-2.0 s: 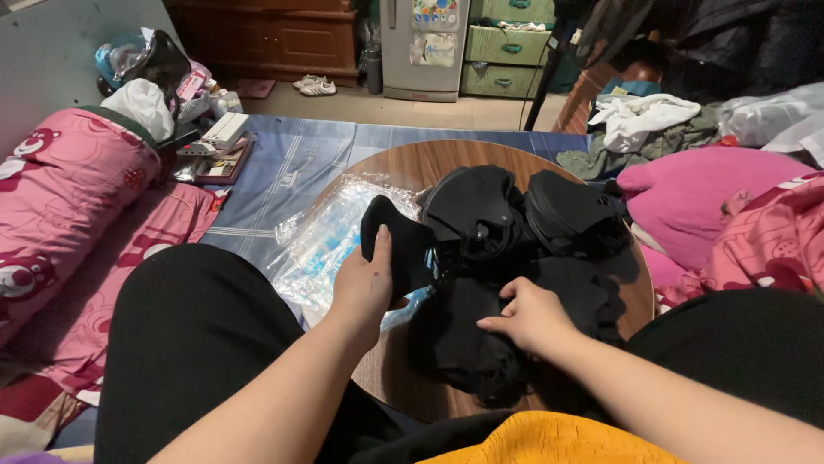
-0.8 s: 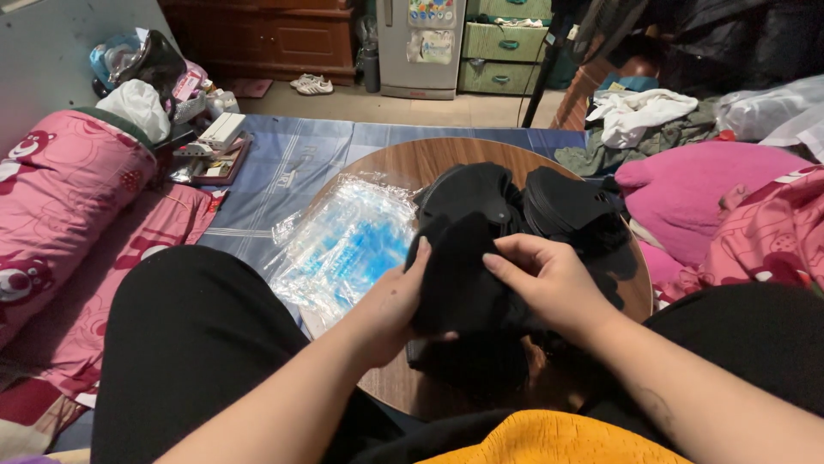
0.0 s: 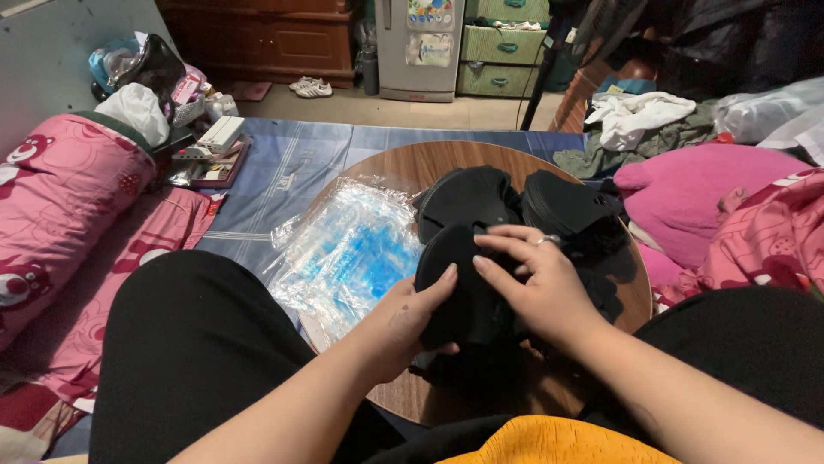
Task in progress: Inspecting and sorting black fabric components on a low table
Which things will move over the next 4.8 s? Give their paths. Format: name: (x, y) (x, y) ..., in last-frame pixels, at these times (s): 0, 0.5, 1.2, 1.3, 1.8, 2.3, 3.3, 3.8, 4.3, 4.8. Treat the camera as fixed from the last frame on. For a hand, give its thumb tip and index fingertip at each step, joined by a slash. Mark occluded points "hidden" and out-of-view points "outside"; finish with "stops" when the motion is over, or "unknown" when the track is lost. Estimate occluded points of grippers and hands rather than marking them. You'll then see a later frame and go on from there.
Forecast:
stack of black fabric masks: (461, 286) (469, 308) (444, 270) (425, 254) (388, 243) (393, 246) (395, 241) (452, 284) (457, 288) (460, 297)
black fabric mask: hidden hidden hidden hidden (461, 330) (465, 320) (484, 246) (462, 280) hidden hidden
left hand: (457, 266)/(469, 284) (473, 289)/(465, 315) (455, 243)/(447, 279) (417, 232)/(421, 268) (373, 222)/(385, 259) (377, 223)/(388, 263) (386, 215)/(395, 247) (416, 215)/(459, 260) (457, 266)/(466, 279) (458, 271)/(463, 294)
right hand: (481, 266)/(476, 243) (474, 266)/(460, 224) (476, 294)/(477, 243) (486, 285)/(484, 258) (468, 322)/(494, 301) (474, 327)/(492, 315) (513, 231)/(511, 223) (478, 257)/(478, 237) (474, 272)/(472, 252) (472, 276)/(470, 248)

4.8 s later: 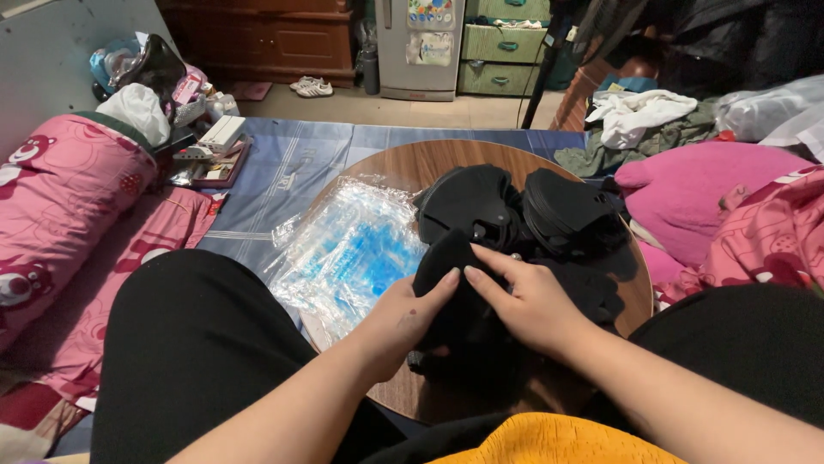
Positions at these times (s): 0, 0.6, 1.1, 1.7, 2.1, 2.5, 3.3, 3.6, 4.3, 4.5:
stack of black fabric masks: (460, 296) (461, 298) (419, 252) (388, 240) (389, 241) (386, 241) (390, 247) (396, 248) (432, 269) (448, 279)
black fabric mask: hidden hidden hidden (463, 324) (463, 324) (487, 286) (509, 289) (495, 280) (457, 281) (461, 279)
left hand: (458, 270)/(462, 293) (473, 272)/(457, 298) (413, 235)/(414, 267) (377, 222)/(386, 255) (376, 224)/(385, 256) (375, 223)/(383, 254) (378, 228)/(385, 258) (390, 230)/(394, 261) (450, 237)/(450, 266) (426, 240)/(453, 277)
right hand: (472, 275)/(470, 247) (472, 280)/(471, 221) (470, 285)/(483, 267) (464, 336)/(497, 283) (472, 334)/(499, 274) (484, 298)/(499, 269) (502, 289)/(509, 284) (489, 265)/(496, 260) (473, 262)/(470, 260) (472, 260)/(476, 255)

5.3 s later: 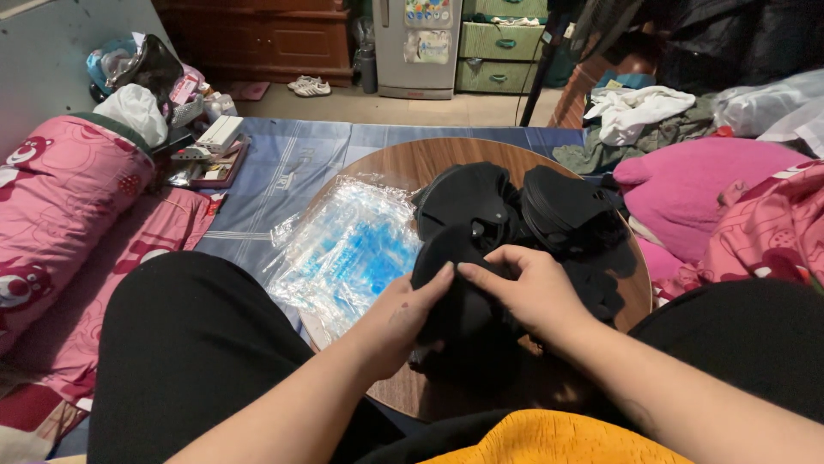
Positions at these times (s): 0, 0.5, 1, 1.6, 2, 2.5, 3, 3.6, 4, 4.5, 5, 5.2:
stack of black fabric masks: (457, 287) (428, 263) (460, 295) (463, 303) (463, 298) (462, 299) (461, 299) (461, 300) (462, 301) (462, 302) (457, 316) (453, 329)
clear plastic bag: hidden hidden hidden hidden (355, 258) (355, 258) (355, 258) (355, 259) (364, 249) (398, 252) (404, 271) (403, 299)
left hand: (461, 260)/(459, 282) (417, 237)/(418, 259) (459, 276)/(467, 283) (462, 278)/(460, 311) (330, 258)/(312, 264) (324, 279)/(316, 287) (313, 279)/(309, 286) (319, 278)/(316, 286) (317, 241)/(315, 250) (389, 242)/(392, 255) (398, 295)/(378, 253) (388, 302)/(394, 287)
right hand: (462, 272)/(474, 272) (490, 274)/(498, 269) (476, 273)/(468, 252) (466, 284)/(455, 273) (482, 266)/(487, 251) (480, 268)/(484, 253) (478, 267)/(482, 253) (473, 270)/(476, 256) (475, 272)/(478, 257) (476, 275)/(472, 255) (472, 284)/(458, 263) (466, 297)/(452, 287)

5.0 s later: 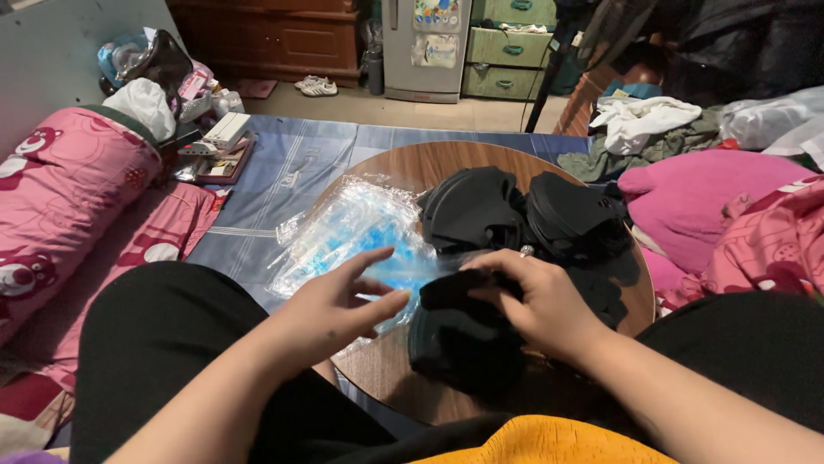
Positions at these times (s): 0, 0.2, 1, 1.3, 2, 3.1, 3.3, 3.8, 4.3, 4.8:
stack of black fabric masks: (463, 320) (460, 332) (459, 312) (458, 326) (457, 333) (471, 332) (472, 329) (472, 320) (459, 273) (453, 266)
clear plastic bag: (412, 273) (411, 301) (422, 251) (435, 266) (429, 264) (427, 261) (432, 258) (433, 256) (430, 244) (436, 240)
left hand: (408, 297)/(388, 254) (397, 303)/(402, 289) (401, 277)/(421, 254) (423, 289)/(443, 269) (430, 284)/(452, 269) (442, 297)/(466, 283) (442, 293)/(466, 282) (444, 294)/(468, 280) (470, 312)/(497, 295) (465, 310)/(497, 306)
right hand: (479, 288)/(467, 267) (474, 301)/(461, 291) (467, 302)/(462, 274) (461, 311)/(443, 267) (461, 316)/(449, 288) (477, 280)/(465, 274) (486, 264)/(467, 292) (486, 265)/(481, 274) (483, 261)/(472, 279) (479, 272)/(492, 263)

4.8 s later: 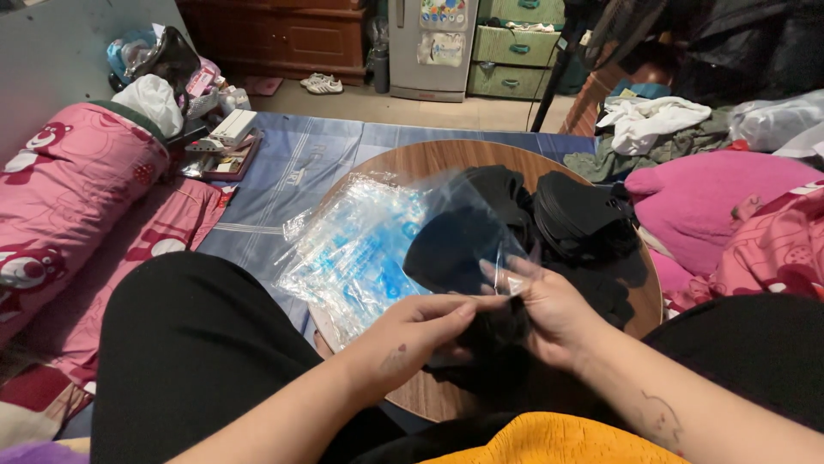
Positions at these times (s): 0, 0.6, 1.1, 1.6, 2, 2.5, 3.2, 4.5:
stack of black fabric masks: (461, 264) (457, 271) (452, 271) (447, 272) (462, 268) (459, 286) (463, 296) (403, 222)
clear plastic bag: (444, 238) (445, 251) (447, 254) (449, 255) (464, 249) (466, 289) (476, 298) (420, 209)
left hand: (474, 308)/(506, 304) (453, 289)/(480, 286) (477, 309)/(510, 311) (481, 329)/(514, 334) (483, 324)/(515, 317) (394, 250)/(393, 248) (434, 273)/(430, 285) (378, 225)/(392, 246)
right hand: (487, 271)/(500, 262) (484, 276)/(472, 270) (478, 265)/(469, 265) (462, 277)/(454, 275) (480, 265)/(476, 248) (474, 284)/(476, 263) (462, 297)/(471, 282) (487, 299)/(481, 261)

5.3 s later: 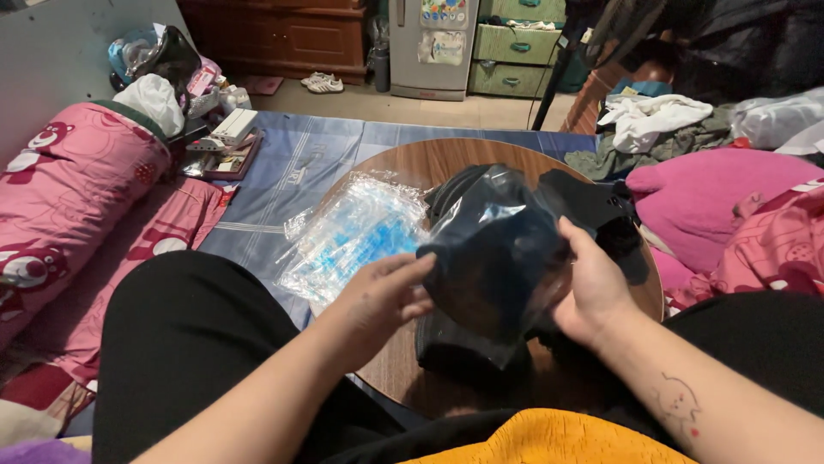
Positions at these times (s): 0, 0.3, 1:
stack of black fabric masks: (493, 273) (491, 307) (465, 287)
clear plastic bag: (492, 260) (491, 294) (465, 272)
left hand: (443, 254)/(445, 264) (459, 289)/(453, 294) (427, 249)/(429, 262)
right hand: (562, 214)/(532, 224) (529, 223)/(513, 237) (535, 244)/(491, 279)

